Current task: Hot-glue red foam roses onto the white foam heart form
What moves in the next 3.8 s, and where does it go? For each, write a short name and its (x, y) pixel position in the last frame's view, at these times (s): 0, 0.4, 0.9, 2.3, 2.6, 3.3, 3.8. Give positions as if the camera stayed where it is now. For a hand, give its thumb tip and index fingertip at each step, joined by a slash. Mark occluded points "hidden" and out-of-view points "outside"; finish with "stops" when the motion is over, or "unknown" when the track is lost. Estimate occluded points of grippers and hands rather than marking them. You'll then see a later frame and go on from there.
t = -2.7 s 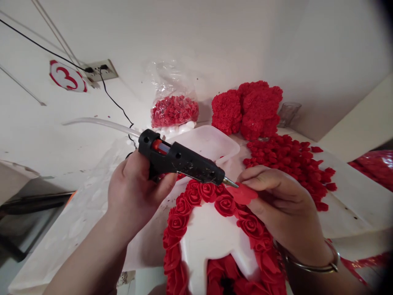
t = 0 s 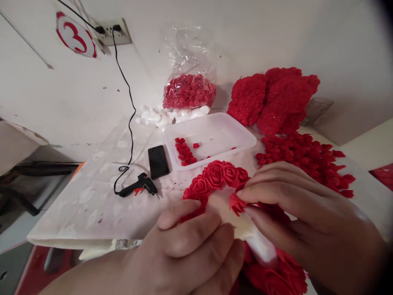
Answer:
white foam form covered with red roses: (233, 228) (238, 226) (238, 228) (227, 215) (226, 212) (226, 219) (226, 222)
red foam rose: (238, 201) (236, 197) (234, 193) (225, 173) (224, 173) (223, 181) (224, 185)
right hand: (251, 198)/(245, 208) (242, 193)/(237, 198) (244, 196)/(235, 205) (245, 181)/(250, 190) (248, 177)/(249, 188) (266, 175)/(256, 165) (245, 192)/(231, 193)

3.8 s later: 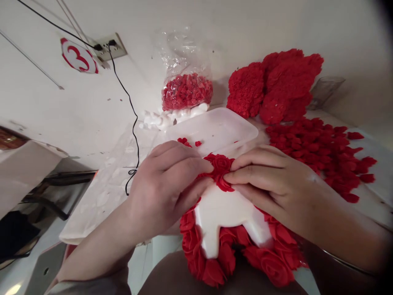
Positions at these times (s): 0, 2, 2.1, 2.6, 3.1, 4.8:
black hot glue gun: hidden hidden (135, 159) (140, 150) (163, 140) (186, 146)
red foam rose: (198, 143) hidden (196, 145) (229, 123) (259, 170) (260, 175)

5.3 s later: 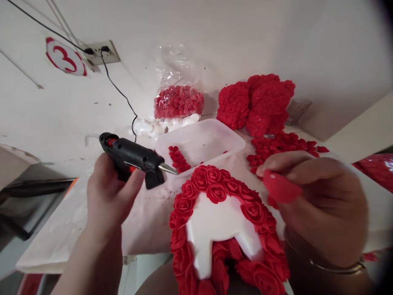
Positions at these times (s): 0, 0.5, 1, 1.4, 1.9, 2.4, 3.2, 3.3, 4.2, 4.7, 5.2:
black hot glue gun: (151, 181) (136, 191) (147, 196) (145, 197) (148, 200) stops
white foam form covered with red roses: (222, 229) (222, 229) (222, 229) (222, 229) (225, 229) (220, 205) (211, 207) (211, 207) (217, 234) (220, 234) (221, 234)
red foam rose: (281, 187) (238, 197) (204, 206) (202, 198) (202, 199) (199, 176) (203, 173) (204, 173) (195, 204) (196, 202) (201, 204)

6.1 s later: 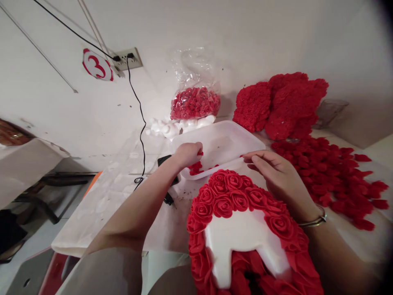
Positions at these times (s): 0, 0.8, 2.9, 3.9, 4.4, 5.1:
black hot glue gun: (168, 198) hidden (160, 164) (181, 169) (182, 169) (177, 175)
red foam rose: (200, 152) (262, 174) (258, 215) (257, 214) (257, 214) (271, 217)
left hand: (201, 157)/(199, 153) (256, 180)/(271, 166) (154, 177)/(140, 176) (170, 178)/(150, 183) (167, 178)/(148, 186) (166, 182)/(144, 191)
right hand: (249, 155)/(244, 158) (262, 175)/(267, 168) (270, 205)/(266, 218) (271, 208)/(266, 216) (273, 206)/(265, 216) (282, 210)/(284, 217)

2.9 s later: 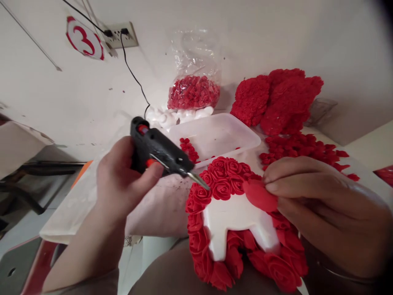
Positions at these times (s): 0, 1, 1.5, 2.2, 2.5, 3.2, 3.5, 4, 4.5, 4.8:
black hot glue gun: (158, 151) (184, 154) (185, 154) (178, 161) (136, 156) (148, 183) (148, 185) (136, 187) stops
red foam rose: (260, 195) (259, 194) (259, 194) (273, 196) (267, 230) (240, 225) (232, 223) (227, 212) (222, 199) (220, 194)
left hand: (154, 162)/(140, 160) (173, 162)/(153, 166) (169, 163)/(151, 169) (167, 167)/(146, 175) (137, 169)/(126, 171) (144, 188)/(140, 182) (145, 190)/(141, 182) (202, 201)/(204, 185) (202, 195)/(206, 184) (203, 193)/(207, 183)
right hand: (271, 186)/(270, 197) (272, 190)/(269, 195) (274, 188)/(269, 195) (282, 191)/(287, 194) (278, 222)/(276, 229) (255, 217)/(246, 226) (245, 214)/(235, 223) (239, 201)/(230, 212) (234, 191)/(226, 197) (232, 189)/(229, 203)

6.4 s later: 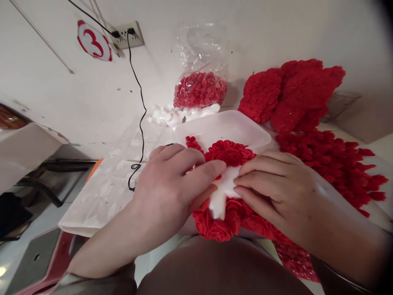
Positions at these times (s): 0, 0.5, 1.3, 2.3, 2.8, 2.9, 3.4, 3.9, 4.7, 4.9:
white foam form covered with red roses: (233, 192) (233, 189) (232, 187) (241, 187) (252, 220) stops
red foam rose: (217, 175) (215, 165) (212, 165) (216, 164) (226, 206) stops
left hand: (215, 180)/(218, 168) (211, 165)/(209, 173) (210, 167)/(212, 161) (207, 165)/(215, 161) (189, 138)/(193, 137) (195, 142)/(198, 141) (203, 158)/(202, 153) (201, 159)/(199, 154) (212, 135)/(222, 131) (218, 140)/(226, 126)
right hand: (239, 184)/(239, 198) (240, 181)/(236, 191) (238, 178)/(232, 185) (293, 144)/(281, 139) (264, 148)/(252, 153) (261, 148)/(251, 153) (252, 156)/(245, 161) (252, 157)/(248, 161) (236, 136)/(235, 128) (222, 135)/(221, 133)

